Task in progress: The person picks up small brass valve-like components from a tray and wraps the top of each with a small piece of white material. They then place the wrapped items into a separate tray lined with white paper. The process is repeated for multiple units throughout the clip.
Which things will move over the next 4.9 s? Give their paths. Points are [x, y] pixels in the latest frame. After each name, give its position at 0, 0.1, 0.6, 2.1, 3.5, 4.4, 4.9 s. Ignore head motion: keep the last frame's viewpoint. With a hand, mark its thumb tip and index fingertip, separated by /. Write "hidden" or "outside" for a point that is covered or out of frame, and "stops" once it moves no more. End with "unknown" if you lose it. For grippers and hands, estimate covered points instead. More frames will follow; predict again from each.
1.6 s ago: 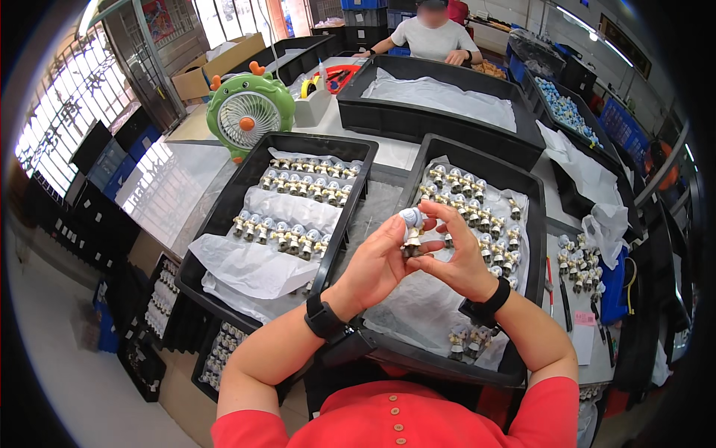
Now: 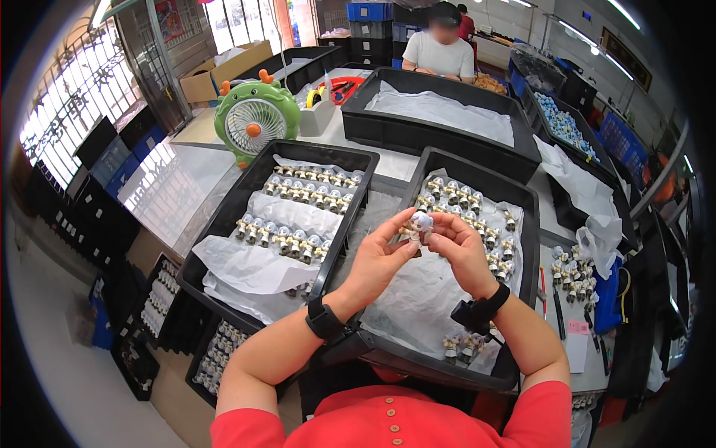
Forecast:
small white and gold figurine: [418, 228] [419, 229] [416, 239] [285, 321] [292, 314] stops
small white and gold figurine: hidden hidden hidden hidden hidden [483, 319] [468, 292]
left hand: [417, 247]/[413, 209] [419, 250]/[413, 210] [424, 256]/[417, 222] [304, 316]/[283, 314] [290, 274]/[275, 276] [461, 301]/[466, 296] [459, 280]/[465, 272]
right hand: [431, 236]/[425, 217] [432, 236]/[425, 218] [422, 244]/[414, 224] [426, 249]/[419, 236] [426, 246]/[420, 236] [486, 330]/[483, 312] [467, 306]/[461, 288]

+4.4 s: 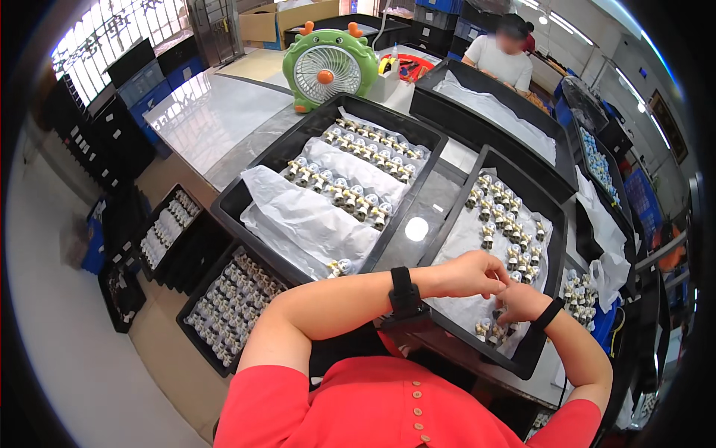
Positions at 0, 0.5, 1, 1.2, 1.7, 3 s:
small white and gold figurine: [499, 315] [496, 285] [483, 214] [481, 218] [485, 218] [484, 212]
left hand: [502, 288]/[503, 286] [504, 269]/[508, 263] [495, 222]/[483, 204] [492, 223]/[482, 204] [487, 209]/[485, 195] [489, 228]/[488, 195]
right hand: [500, 325]/[500, 308] [494, 297]/[490, 279] [478, 237]/[489, 202] [475, 244]/[486, 206] [477, 240]/[502, 194] [476, 243]/[505, 193]

